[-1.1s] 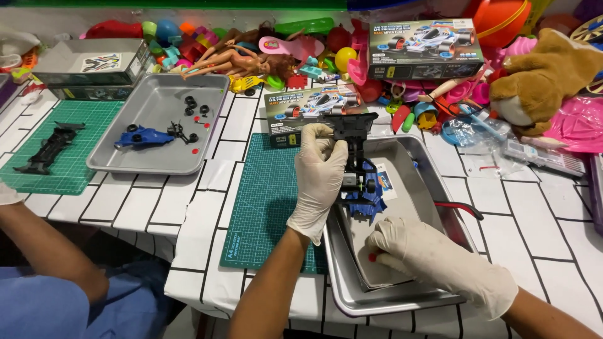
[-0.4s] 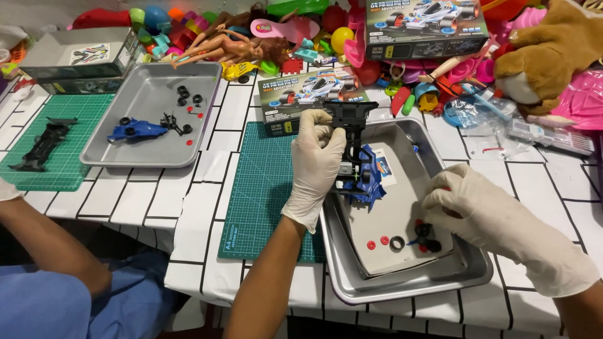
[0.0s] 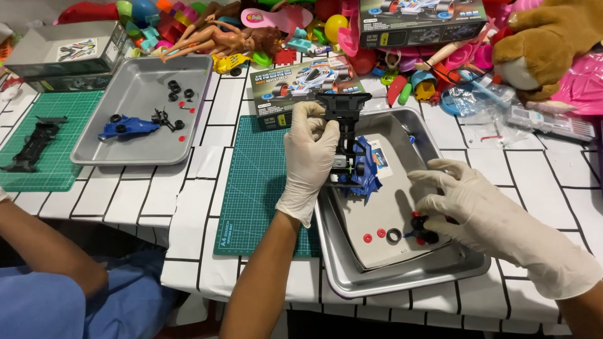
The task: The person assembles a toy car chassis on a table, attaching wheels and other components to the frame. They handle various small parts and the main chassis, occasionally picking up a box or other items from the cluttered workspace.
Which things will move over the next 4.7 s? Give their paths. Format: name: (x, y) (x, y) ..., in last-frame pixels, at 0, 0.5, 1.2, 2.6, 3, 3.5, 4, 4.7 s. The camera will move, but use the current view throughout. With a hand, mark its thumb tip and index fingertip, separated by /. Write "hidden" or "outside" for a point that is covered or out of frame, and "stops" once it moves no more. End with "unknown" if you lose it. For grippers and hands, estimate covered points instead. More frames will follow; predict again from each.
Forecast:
black toy car chassis: (344, 137) (348, 139) (349, 142) (368, 146) stops
left hand: (333, 123)/(324, 116) (337, 125)/(329, 119) (339, 126)/(331, 118) (354, 133)/(346, 124) (356, 134)/(347, 122) (356, 134)/(350, 122) (357, 134)/(350, 127) (357, 135)/(344, 124)
right hand: (421, 224)/(419, 215) (416, 229)/(411, 231) (411, 230)/(404, 229) (395, 133)/(397, 120) (397, 129)/(398, 122) stops

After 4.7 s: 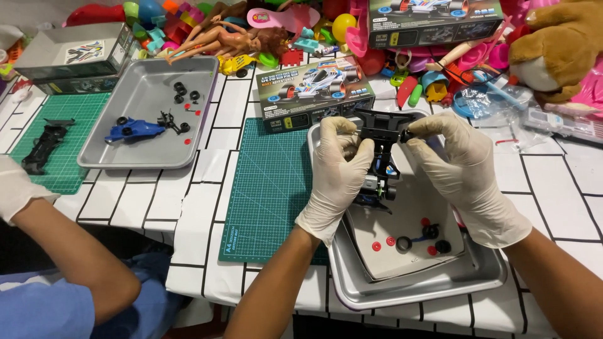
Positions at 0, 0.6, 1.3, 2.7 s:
black toy car chassis: (382, 153) (381, 156) (383, 157) (354, 139)
small black wheel: (406, 136) (408, 138) (407, 140) (360, 106)
small black wheel: (443, 247) (443, 247) (443, 247) (434, 218)
left hand: (367, 142)/(353, 130) (366, 140)/(353, 134) (368, 143)/(356, 134) (343, 127)/(328, 106)
right hand: (411, 138)/(414, 129) (406, 143)/(411, 132) (405, 142)/(410, 132) (453, 228)/(445, 223)

